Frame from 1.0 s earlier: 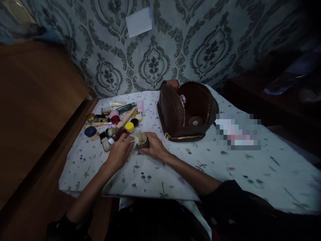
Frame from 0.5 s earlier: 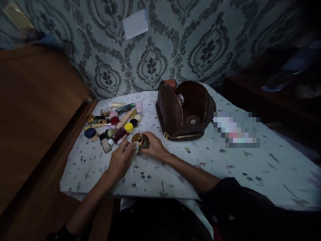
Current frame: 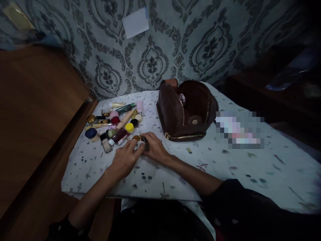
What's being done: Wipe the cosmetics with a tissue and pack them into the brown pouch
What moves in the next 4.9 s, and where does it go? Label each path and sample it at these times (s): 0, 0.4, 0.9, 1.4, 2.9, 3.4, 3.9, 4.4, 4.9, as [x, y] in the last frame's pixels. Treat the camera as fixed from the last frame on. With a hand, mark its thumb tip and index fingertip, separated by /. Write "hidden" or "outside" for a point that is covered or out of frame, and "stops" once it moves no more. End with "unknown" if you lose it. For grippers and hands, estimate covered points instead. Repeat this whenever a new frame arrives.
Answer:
white tissue: [139, 145] [133, 139] [127, 142] [130, 145] [126, 142] [129, 141] [130, 142] [130, 139] [131, 139]
left hand: [135, 149]/[143, 144] [132, 139]/[138, 136] [131, 138]/[131, 138] [134, 140]/[130, 140] [130, 136]/[128, 137] [130, 135]/[129, 135] [134, 140]/[134, 136] [132, 138]/[133, 133] [131, 138]/[134, 133]
right hand: [140, 149]/[138, 136] [138, 151]/[136, 137] [138, 151]/[137, 136] [138, 146]/[144, 138] [136, 153]/[136, 138] [138, 151]/[136, 137] [139, 146]/[136, 134] [141, 141]/[137, 131] [141, 140]/[137, 131]

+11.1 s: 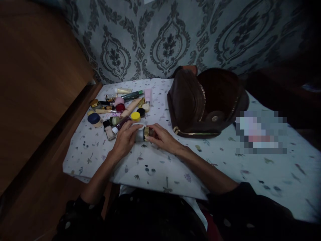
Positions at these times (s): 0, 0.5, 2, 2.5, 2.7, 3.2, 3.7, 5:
frosted glass jar with gold lid: [143, 133] [144, 133] [145, 128] [146, 127] [148, 126] [151, 125] [149, 129] [179, 105]
white tissue: [139, 127] [139, 129] [138, 130] [140, 136] [139, 134] [139, 134] [135, 129] [153, 135]
left hand: [137, 130]/[144, 126] [137, 131]/[144, 127] [138, 133]/[146, 129] [141, 138]/[146, 138] [141, 137]/[145, 136] [142, 134]/[144, 130] [137, 125]/[139, 122] [160, 127]/[155, 123]
right hand: [144, 139]/[144, 128] [145, 140]/[146, 128] [147, 132]/[148, 126] [148, 129]/[148, 126] [151, 127]/[150, 126] [157, 124]/[154, 127] [156, 128]/[150, 128] [190, 116]/[185, 94]

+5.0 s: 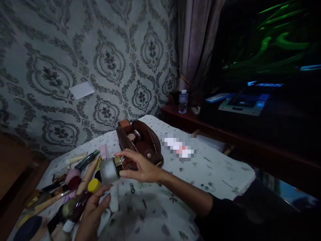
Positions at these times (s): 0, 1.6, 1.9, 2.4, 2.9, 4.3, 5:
frosted glass jar with gold lid: [111, 169] [136, 141] stops
white tissue: [109, 204] [117, 200] [116, 201] [117, 202] [117, 202] [105, 199] hidden
left hand: [110, 191]/[110, 185] [119, 193]/[119, 189] [118, 192]/[118, 188] [120, 195]/[120, 190] [118, 195]/[119, 190] [106, 194]/[111, 186] [55, 171]/[57, 167]
right hand: [119, 176]/[113, 157] [129, 127]/[129, 126] [133, 132]/[132, 131] [135, 143]/[131, 143] [132, 133]/[132, 133] [92, 169]/[106, 172] [93, 182]/[104, 185]

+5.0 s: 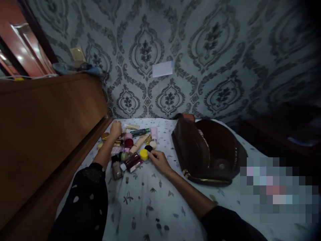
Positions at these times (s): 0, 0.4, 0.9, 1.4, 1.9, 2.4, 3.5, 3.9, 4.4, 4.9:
white tissue: hidden hidden hidden hidden [158, 185] [144, 179] hidden hidden [148, 169] [141, 179]
glittery gold rectangular compact: hidden hidden hidden [167, 169] [167, 181] [162, 182] [178, 186] [171, 183] [163, 182] [162, 182]
left hand: [122, 128]/[123, 125] [125, 132]/[123, 129] [125, 124]/[123, 125] [152, 174]/[155, 164] [158, 189]/[160, 179] [148, 177]/[149, 172] [168, 176]/[171, 173] [161, 170]/[161, 168] [151, 167]/[152, 165] [146, 176]/[148, 177]
right hand: [148, 152]/[154, 160] [149, 152]/[154, 160] [149, 154]/[154, 161] [165, 150]/[161, 155] [165, 178]/[164, 171] [162, 193]/[164, 162] [162, 195]/[169, 158] [161, 196]/[167, 159] [161, 193]/[167, 159] [161, 193]/[166, 160]

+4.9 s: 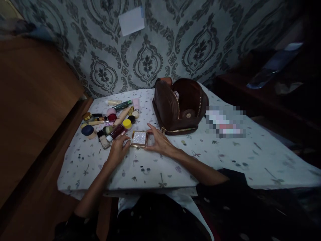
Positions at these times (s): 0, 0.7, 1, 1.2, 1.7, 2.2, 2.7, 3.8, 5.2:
left hand: [130, 140]/[131, 140] [134, 148]/[137, 144] [141, 149]/[146, 145] [142, 148]/[146, 145] [144, 136]/[146, 133] [134, 141]/[136, 138] [144, 142]/[146, 140] [129, 136]/[131, 134] [126, 137]/[127, 133]
right hand: [144, 149]/[146, 123] [144, 149]/[145, 123] [145, 148]/[145, 123] [145, 148]/[145, 123] [144, 148]/[146, 122] [144, 149]/[146, 122] [144, 149]/[145, 123] [143, 140]/[141, 141] [139, 143]/[136, 137]

